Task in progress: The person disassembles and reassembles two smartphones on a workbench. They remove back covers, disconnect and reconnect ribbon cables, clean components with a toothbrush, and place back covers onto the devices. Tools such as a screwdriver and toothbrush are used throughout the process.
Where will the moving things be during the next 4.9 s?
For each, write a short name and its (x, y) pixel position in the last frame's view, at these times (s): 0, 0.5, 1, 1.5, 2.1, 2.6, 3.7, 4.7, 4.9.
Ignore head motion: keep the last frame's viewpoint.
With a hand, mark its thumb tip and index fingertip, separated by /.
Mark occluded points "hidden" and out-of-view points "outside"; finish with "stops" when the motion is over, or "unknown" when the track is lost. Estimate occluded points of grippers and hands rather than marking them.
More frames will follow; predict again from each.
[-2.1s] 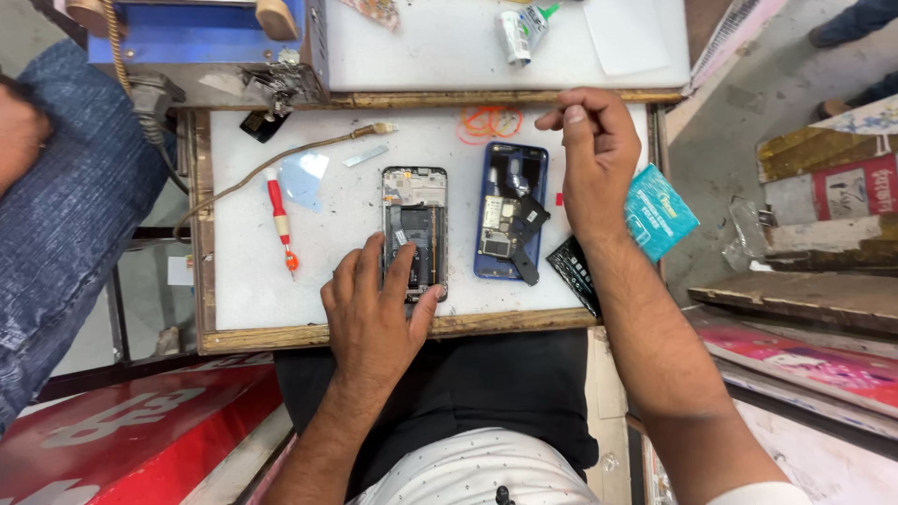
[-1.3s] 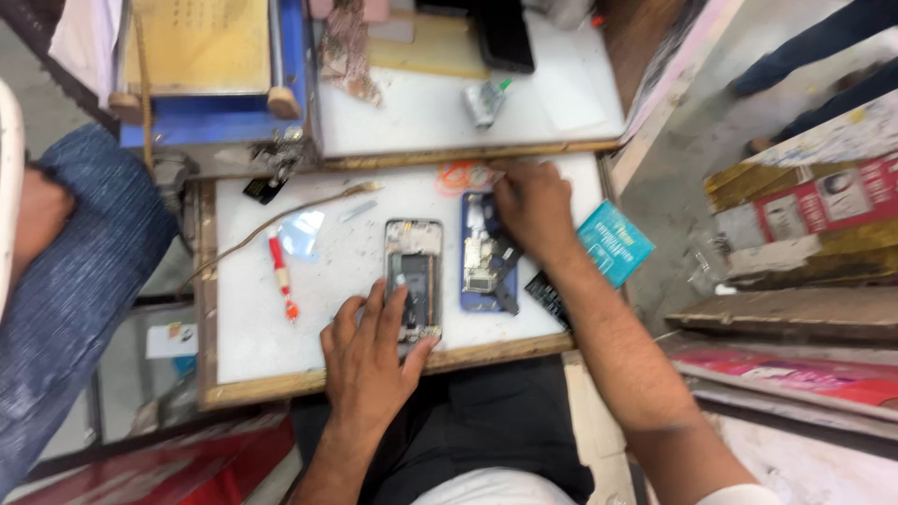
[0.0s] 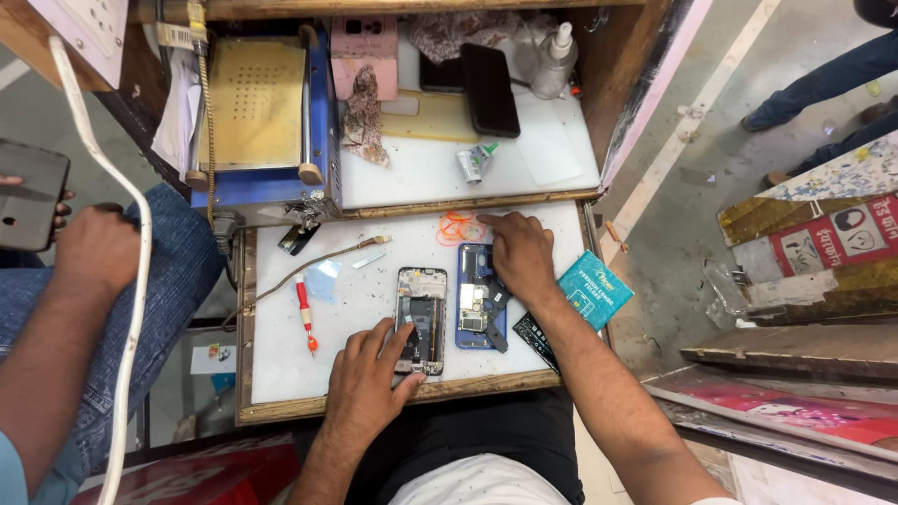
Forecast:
opened phone frame with battery: (421, 320) (421, 320) (421, 320) (421, 320) (433, 308) (430, 304) stops
small circuit board: (428, 368) (428, 368) (428, 368) (428, 368) (428, 368) (439, 353) (441, 356) (453, 354) (452, 354)
long ribbon cable: (436, 331) (436, 331) (436, 331) (436, 331) (436, 331) (436, 331) (447, 321) (463, 310) (463, 307)
left hand: (422, 381)/(405, 324) (422, 372)/(401, 318) (418, 376)/(400, 324) (405, 366)/(395, 334) (428, 371)/(420, 353) (430, 363)/(423, 348) (431, 362)/(423, 354) (438, 349)/(442, 338) (444, 355)/(442, 340)
right hand: (501, 236)/(482, 221) (500, 230)/(489, 216) (493, 228)/(484, 216) (494, 237)/(484, 229) (507, 308)/(497, 299) (462, 370)/(452, 358) (465, 370)/(454, 355) (466, 363)/(457, 341) (462, 358)/(455, 338)

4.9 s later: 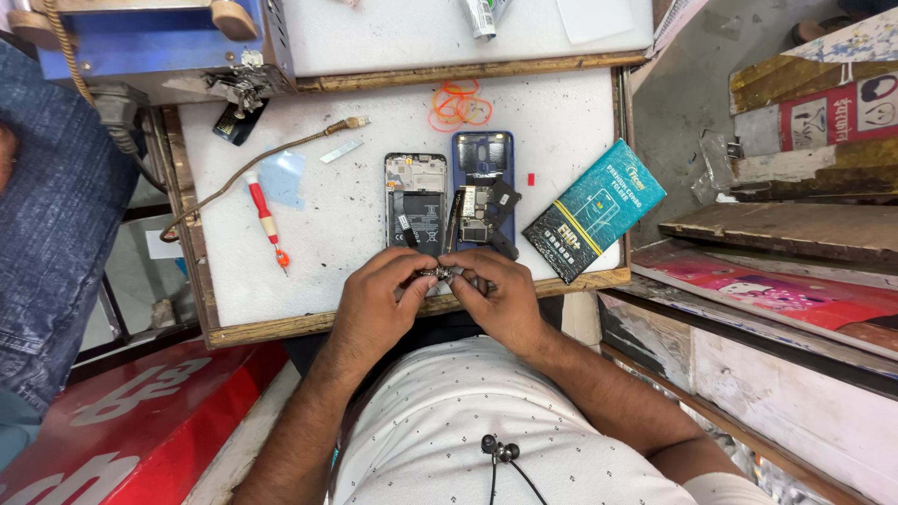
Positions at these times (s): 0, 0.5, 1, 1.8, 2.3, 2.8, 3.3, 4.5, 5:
small circuit board: (441, 272) (434, 249) (433, 269) (426, 252) (431, 262) (451, 270) (468, 276) (493, 257) (510, 249)
long ribbon cable: (455, 222) (468, 213) (484, 202) (510, 183) (501, 187) stops
left hand: (433, 278)/(430, 260) (427, 257)/(431, 249) (423, 267)/(430, 263) (418, 259)/(421, 253) (418, 267)/(421, 262) (438, 288)/(428, 270) (460, 296)/(450, 270) outside outside
right hand: (453, 278)/(445, 256) (453, 261)/(450, 242) (448, 276)/(443, 261) (501, 223)/(477, 204) (442, 259)/(439, 247) (472, 284)/(462, 246) (480, 293)/(479, 262) (506, 256)/(480, 235) (516, 255)/(500, 228)

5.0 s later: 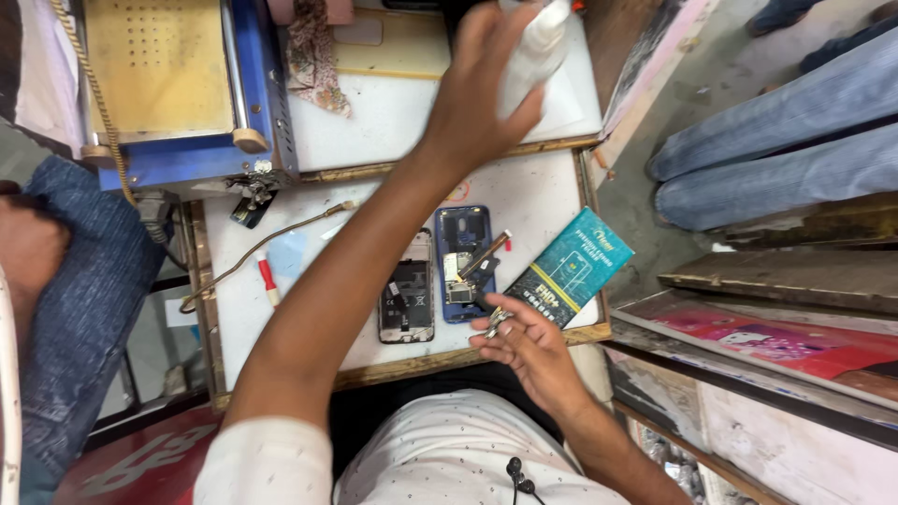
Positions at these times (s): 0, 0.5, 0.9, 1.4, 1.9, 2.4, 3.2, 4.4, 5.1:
small circuit board: (497, 321) (462, 305) (465, 309) (471, 320) (479, 311) (510, 309) (526, 310) (492, 320) (477, 340)
clear spray bottle: (530, 59) (364, 355) (400, 366) (438, 379) (380, 231) (366, 112) stops
white toothbrush: hidden hidden hidden hidden hidden hidden hidden (430, 349) (456, 350)
left hand: (532, 94)/(521, 18) (326, 357)/(346, 265) (422, 387)/(410, 325) (464, 387)/(462, 345) (413, 253)/(366, 203) (463, 106)/(472, 60) (553, 5)/outside (425, 370)/(423, 322) (437, 396)/(459, 348)
right hand: (505, 325)/(490, 299) (467, 318)/(458, 280) (467, 331)/(460, 283) (475, 337)/(466, 287) (480, 330)/(469, 286) (523, 317)/(506, 288) (527, 318)/(516, 299) (549, 280)/(487, 253) (533, 289)/(485, 250)

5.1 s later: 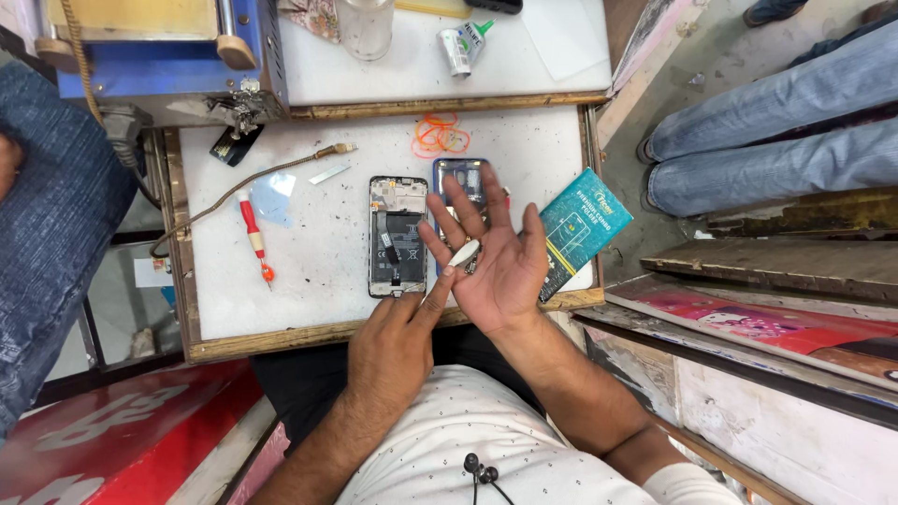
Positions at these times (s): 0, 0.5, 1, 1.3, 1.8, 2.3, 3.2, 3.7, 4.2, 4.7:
small circuit board: (470, 262) (478, 252) (476, 235) (472, 250) hidden hidden hidden (485, 247) hidden hidden
white toothbrush: (446, 275) (449, 268) (436, 269) (430, 270) (467, 266) (461, 261) (452, 275) (455, 272) (467, 265) (454, 267)
left hand: (423, 323)/(450, 270) (428, 327)/(458, 274) (434, 313)/(465, 260) (413, 316)/(445, 259) (449, 318)/(463, 264) (444, 319)/(466, 264) (440, 320)/(463, 256) (446, 314)/(466, 249) (438, 311)/(467, 252) (462, 285)/(446, 253)
right hand: (533, 209)/(485, 171) (528, 207)/(484, 181) (535, 191)/(484, 178) (516, 188)/(478, 195) (527, 186)/(480, 201) (514, 194)/(472, 219) (511, 192)/(472, 197) (514, 183)/(477, 197) (525, 185)/(490, 230) (503, 196)/(457, 207)

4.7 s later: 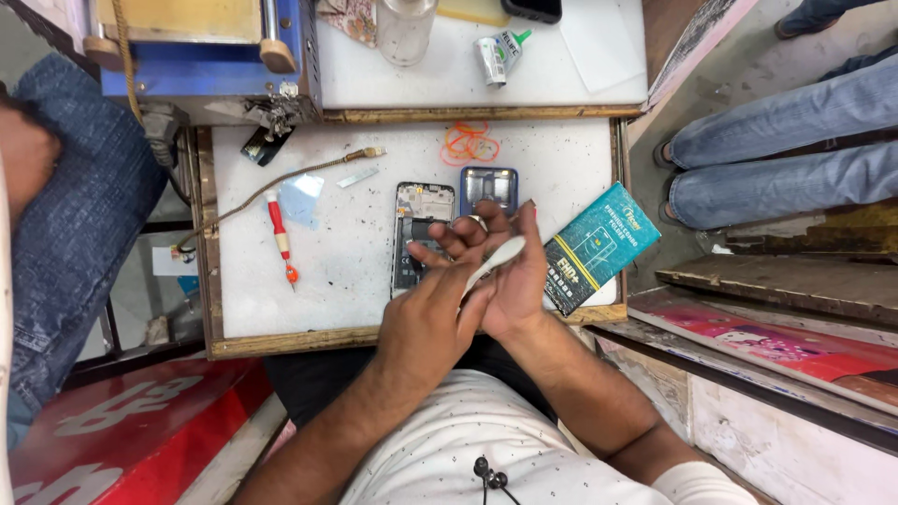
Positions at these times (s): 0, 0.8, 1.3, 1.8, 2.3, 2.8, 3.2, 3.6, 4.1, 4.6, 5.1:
small circuit board: hidden hidden hidden hidden (512, 258) (505, 265) (500, 271) (494, 276) hidden hidden hidden
white toothbrush: (480, 275) (475, 284) (471, 282) (480, 287) (473, 295) (481, 292) (484, 288) (474, 275) (487, 290) (483, 284) (477, 280)
left hand: (486, 294)/(473, 261) (461, 315)/(493, 269) (459, 313)/(489, 265) (452, 315)/(489, 265) (453, 322)/(491, 276) (452, 326)/(488, 276) (489, 307)/(476, 279) (480, 295)/(475, 265) (466, 327)/(494, 278) (465, 327)/(493, 272) (464, 322)/(487, 267)
right hand: (532, 206)/(485, 215) (546, 202)/(504, 240) (560, 194)/(513, 235) (558, 191)/(508, 217) (558, 196)/(503, 214) (544, 206)/(504, 216) (557, 215)/(494, 203) (549, 216)/(493, 215) (550, 207)/(510, 249) (552, 207)/(501, 236) (551, 203)/(490, 203)

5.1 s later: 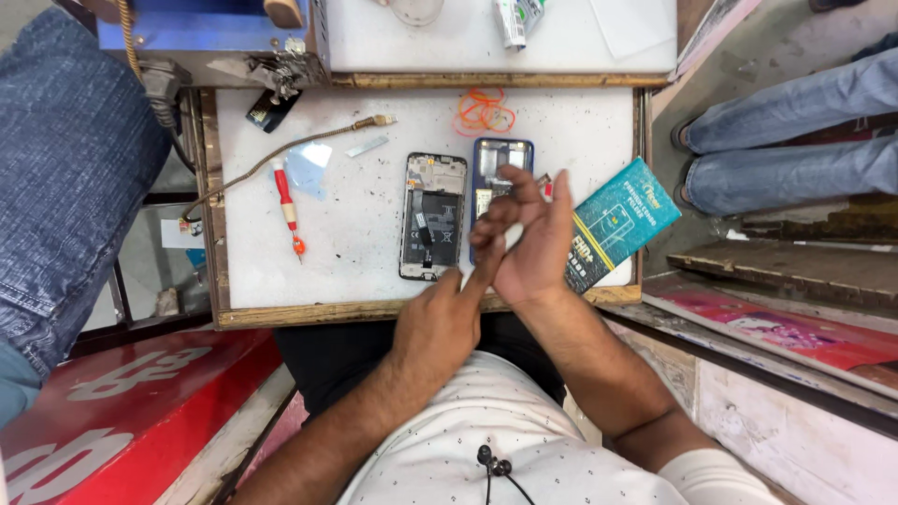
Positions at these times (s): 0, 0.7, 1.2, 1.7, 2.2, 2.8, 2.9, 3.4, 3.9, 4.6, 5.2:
small circuit board: hidden (521, 243) (507, 262) (487, 295) (416, 280) (442, 274) (444, 273) (445, 271) (446, 270) (448, 264) (452, 263)
white toothbrush: (485, 262) (471, 284) (331, 200) (340, 210) stops
left hand: (472, 304)/(497, 248) (452, 310)/(480, 260) (366, 249)/(349, 215) (477, 309)/(470, 298) (398, 291)/(396, 277) (432, 285)/(431, 262) (432, 287)/(428, 260) (435, 283)/(424, 267) (438, 281)/(426, 266) (443, 281)/(431, 262) (441, 228)/(431, 216)
right hand: (564, 182)/(501, 183) (585, 180)/(526, 174) (570, 205)/(512, 193) (547, 253)/(484, 232) (485, 289)/(477, 274) (492, 292)/(473, 286) (494, 291)/(475, 284) (490, 290)/(472, 284) (479, 293)/(463, 283) (484, 288)/(465, 272) (463, 237)/(455, 220)

